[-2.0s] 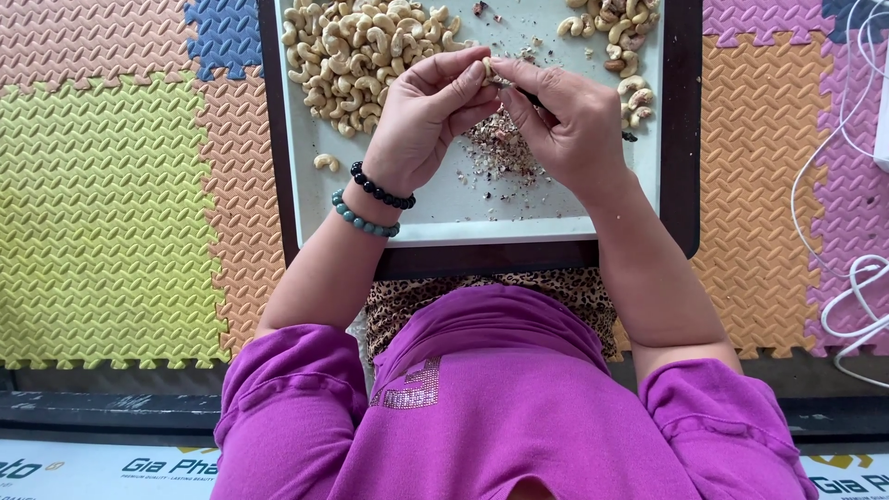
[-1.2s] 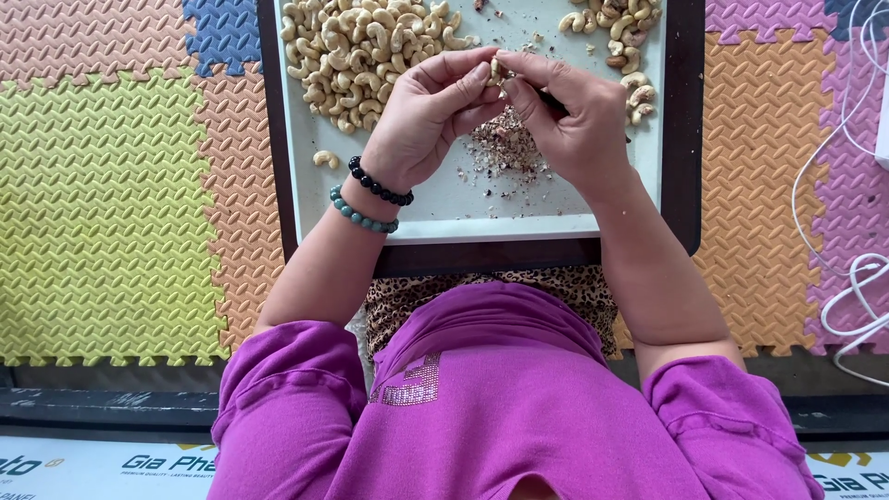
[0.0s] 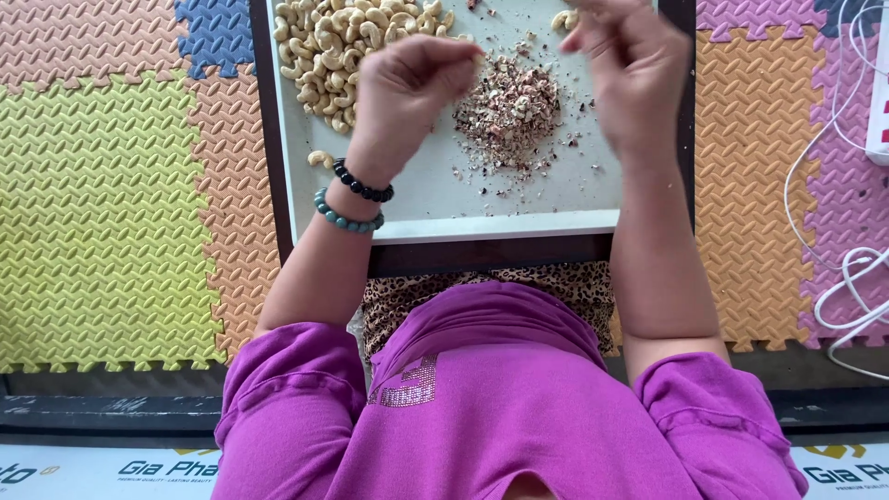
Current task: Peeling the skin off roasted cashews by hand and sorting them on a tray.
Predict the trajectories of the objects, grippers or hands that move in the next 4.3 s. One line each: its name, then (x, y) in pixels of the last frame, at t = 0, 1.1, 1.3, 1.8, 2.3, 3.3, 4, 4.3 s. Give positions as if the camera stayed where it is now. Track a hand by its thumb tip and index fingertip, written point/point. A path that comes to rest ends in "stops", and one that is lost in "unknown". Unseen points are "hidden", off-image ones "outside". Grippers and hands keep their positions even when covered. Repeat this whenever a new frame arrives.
small black-handled peeling knife: (621, 49) (552, 85) (556, 91) stops
left hand: (470, 71)/(473, 56) (486, 66)/(490, 23) (483, 68)/(494, 25) (482, 67)/(488, 39) (492, 79)/(490, 43) (489, 83)/(497, 52) stops
right hand: (578, 14)/outside (510, 69)/(526, 7) (512, 71)/(505, 36) (509, 75)/(511, 42) (514, 70)/(510, 50) (503, 89)/(512, 64) (507, 80)/(513, 47) (510, 79)/(514, 48)

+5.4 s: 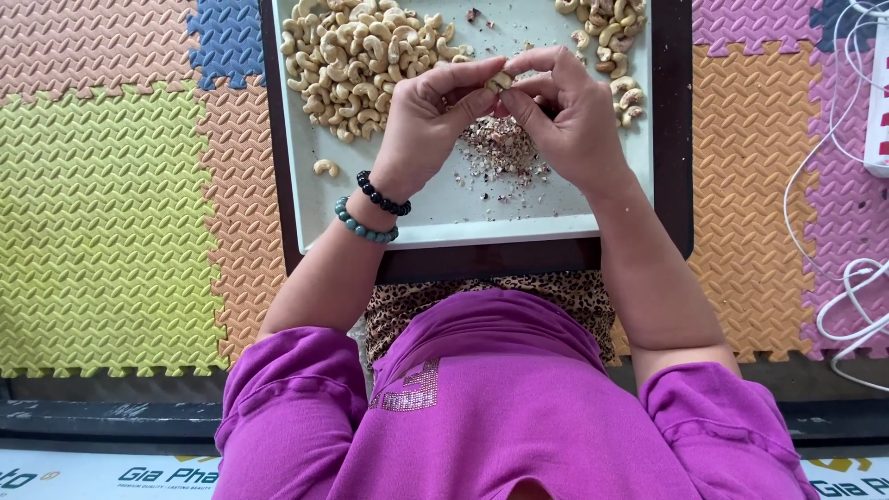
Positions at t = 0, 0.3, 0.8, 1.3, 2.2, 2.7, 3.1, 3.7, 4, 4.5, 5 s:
small black-handled peeling knife: (547, 107) (556, 111) (557, 111) (564, 111) (590, 88) (621, 78) (591, 71) (556, 108) (556, 109) (552, 109) (548, 110)
left hand: (492, 101)/(498, 64) (490, 97)/(489, 67) (485, 96)/(488, 73) (482, 87)/(487, 75) (482, 81)/(484, 82) (405, 67)/(417, 44) (502, 98)/(500, 50) (485, 84)/(488, 61) (486, 82)/(489, 63) (491, 91)/(493, 63) (489, 85)/(490, 70)
right hand: (502, 99)/(511, 69) (502, 91)/(494, 64) (511, 90)/(497, 70) (512, 91)/(505, 68) (553, 56)/(549, 30) (585, 53)/outside (545, 61)/outside (512, 92)/(508, 65) (509, 97)/(504, 70) (509, 105)/(503, 76) (507, 95)/(502, 72)

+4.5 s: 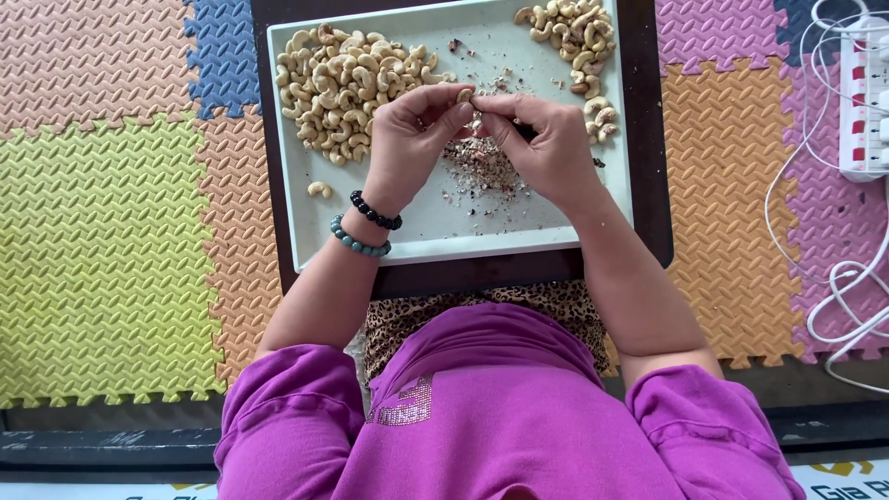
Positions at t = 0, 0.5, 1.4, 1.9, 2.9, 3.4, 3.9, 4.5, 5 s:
left hand: (468, 114)/(469, 89) (465, 109)/(466, 95) (454, 98)/(459, 70) (458, 103)/(462, 81) (453, 103)/(458, 82) (453, 101)/(460, 82) (453, 105)/(467, 86) (466, 118)/(468, 79) (472, 123)/(470, 81)
right hand: (485, 126)/(478, 100) (483, 118)/(476, 96) (486, 113)/(480, 84) (485, 119)/(477, 91) (478, 125)/(473, 96) (479, 118)/(474, 95) (495, 111)/(485, 97) (480, 120)/(481, 83) (494, 107)/(487, 84)

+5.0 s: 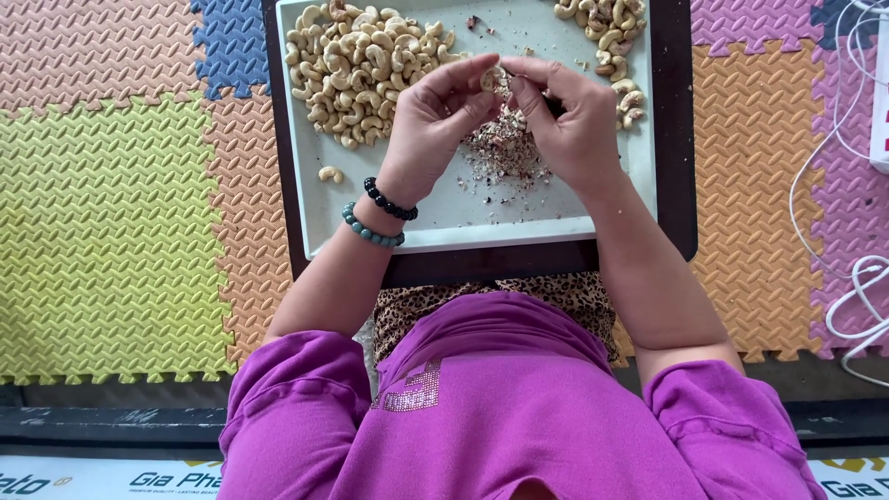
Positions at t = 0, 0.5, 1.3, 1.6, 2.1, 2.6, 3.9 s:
left hand: (490, 103)/(489, 58) (487, 100)/(486, 63) (490, 104)/(493, 67) (486, 99)/(489, 63) (484, 96)/(487, 61) (494, 105)/(495, 66) (481, 83)/(488, 52)

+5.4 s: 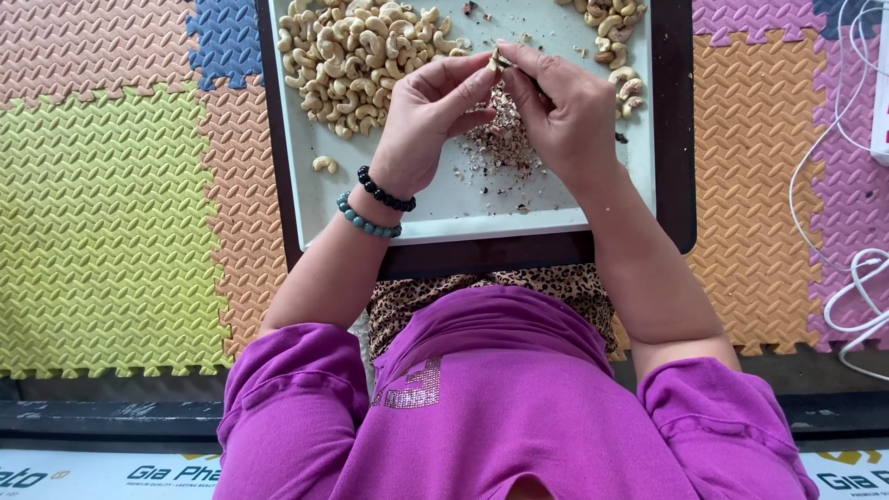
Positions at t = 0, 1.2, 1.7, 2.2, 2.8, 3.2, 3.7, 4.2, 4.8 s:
cashew nut: (496, 60) (495, 63) (498, 63) (485, 65) (487, 69) (485, 74) (486, 71) (492, 75) (486, 68)
left hand: (480, 80)/(489, 62) (478, 77)/(487, 54) (482, 82)/(489, 59) (491, 82)/(484, 58) (486, 90)/(477, 61) (483, 95)/(472, 59) (487, 86)/(466, 32) (477, 78)/(480, 54) (471, 78)/(478, 53)
right hand: (507, 71)/(503, 41) (503, 79)/(502, 44) (499, 80)/(502, 48) (504, 83)/(496, 48) (507, 80)/(500, 54) (499, 84)/(495, 60) (504, 85)/(498, 59) stops

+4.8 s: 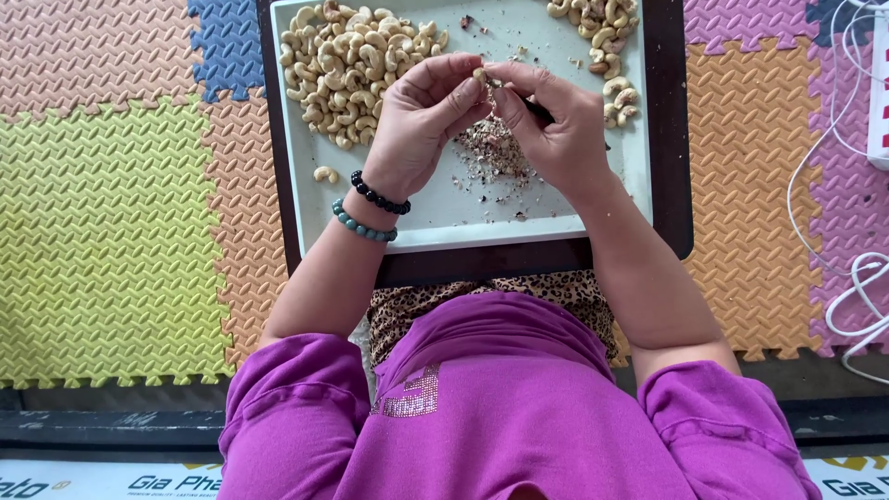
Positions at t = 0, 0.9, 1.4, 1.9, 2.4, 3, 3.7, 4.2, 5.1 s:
small black-handled peeling knife: (540, 112) (547, 105) (543, 108) (565, 101) (671, 65) (633, 79) (564, 77) (544, 108) (538, 117)
cashew nut: hidden hidden hidden hidden hidden hidden (512, 83) (479, 82) (484, 81)
left hand: (466, 87)/(473, 62) (470, 89)/(480, 64) (468, 88)/(481, 63) (480, 88)/(490, 58) (391, 51)/(404, 37) (484, 100)/(491, 81) (487, 117)/(489, 70) (474, 95)/(484, 71) (472, 94)/(483, 73)
right hand: (496, 100)/(492, 69) (498, 86)/(496, 64) (500, 90)/(496, 67) (511, 87)/(511, 66) (623, 43)/(630, 29) (598, 53)/outside (513, 94)/(525, 8) (510, 79)/(496, 47) (494, 104)/(491, 65)

